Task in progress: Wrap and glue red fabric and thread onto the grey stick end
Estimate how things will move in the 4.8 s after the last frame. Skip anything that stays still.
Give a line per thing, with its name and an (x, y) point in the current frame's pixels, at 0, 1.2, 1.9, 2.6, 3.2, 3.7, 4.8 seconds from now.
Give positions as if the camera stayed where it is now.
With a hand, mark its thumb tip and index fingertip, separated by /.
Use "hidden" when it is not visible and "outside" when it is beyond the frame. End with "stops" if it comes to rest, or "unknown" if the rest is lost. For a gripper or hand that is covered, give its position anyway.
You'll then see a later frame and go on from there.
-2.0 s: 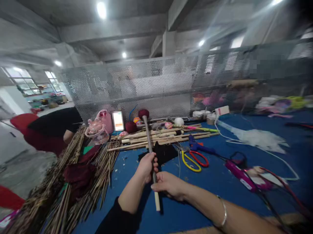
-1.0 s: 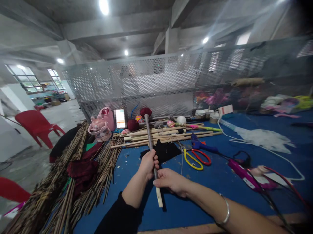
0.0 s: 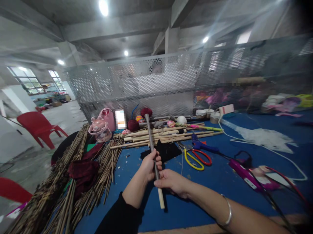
left hand: (156, 148)/(158, 154) (151, 147)/(154, 148) (159, 155)/(158, 152) stops
right hand: (153, 185)/(164, 183) (153, 184)/(160, 184) (155, 184)/(159, 183) (157, 184)/(155, 185) (157, 187)/(157, 186) (156, 184)/(157, 183) (158, 185)/(158, 182)

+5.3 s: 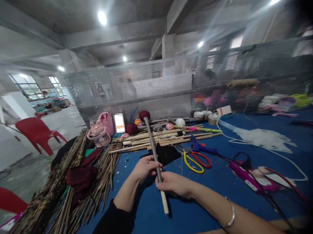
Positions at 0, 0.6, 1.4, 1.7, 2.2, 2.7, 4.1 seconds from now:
left hand: (160, 162)/(159, 157) (159, 161)/(158, 157) (162, 164)/(159, 161) (160, 164)/(158, 159) (160, 165)/(158, 160) (161, 164)/(160, 161) (163, 171)/(162, 166)

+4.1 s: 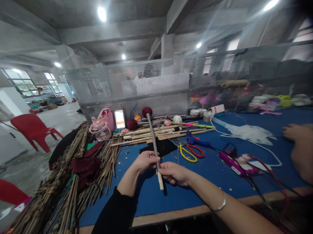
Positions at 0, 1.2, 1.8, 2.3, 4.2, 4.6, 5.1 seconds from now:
grey-wrapped wooden stick with dark red ball head: (156, 147) (153, 147) (155, 147) (152, 151) (149, 154) (150, 151) (151, 151)
thin grey thread: (178, 155) (172, 154) (171, 153) (171, 156) hidden (180, 225) (201, 225)
left hand: (162, 158)/(160, 155) (159, 154)/(157, 151) (161, 158)/(162, 164) (156, 162)/(156, 175) (158, 175)/(153, 181) (160, 171)/(158, 177) (157, 166)/(160, 173)
right hand: (157, 170)/(159, 173) (158, 173)/(162, 174) (156, 171)/(160, 175) (159, 180)/(158, 181) unknown

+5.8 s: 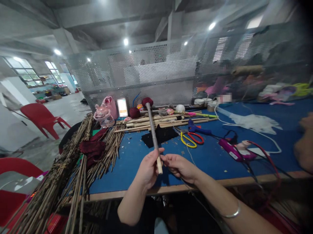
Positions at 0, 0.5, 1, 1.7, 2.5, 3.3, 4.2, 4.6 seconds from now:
thin grey thread: (192, 192) (188, 190) (190, 193) (196, 163) (182, 190) (178, 177) stops
left hand: (159, 149)/(164, 150) (160, 151)/(166, 153) (160, 151)/(164, 152) (165, 152)/(164, 147) (158, 130)/(156, 134) (155, 129)/(154, 134) (155, 132)/(154, 136) unknown
right hand: (164, 160)/(166, 163) (166, 146)/(163, 145) (161, 156)/(166, 161) (163, 159)/(167, 164) (157, 156)/(160, 161) (150, 156)/(154, 159) (152, 158)/(158, 159) (152, 160)/(157, 159)

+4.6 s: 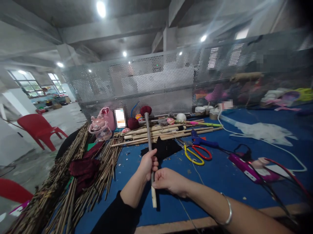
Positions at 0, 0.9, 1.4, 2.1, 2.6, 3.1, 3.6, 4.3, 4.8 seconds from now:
right hand: (153, 186)/(159, 183) (152, 181)/(158, 182) (153, 179)/(156, 181) (153, 177)/(156, 178) (152, 177)/(156, 179) (153, 177)/(159, 180) stops

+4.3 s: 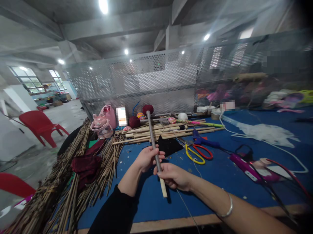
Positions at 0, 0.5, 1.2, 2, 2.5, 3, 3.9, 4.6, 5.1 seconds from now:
left hand: (160, 148)/(159, 146) (159, 151)/(158, 149) (160, 152)/(159, 148) (161, 154)/(159, 152) (162, 155)/(159, 151) (162, 154)/(159, 151) (163, 154)/(159, 154) stops

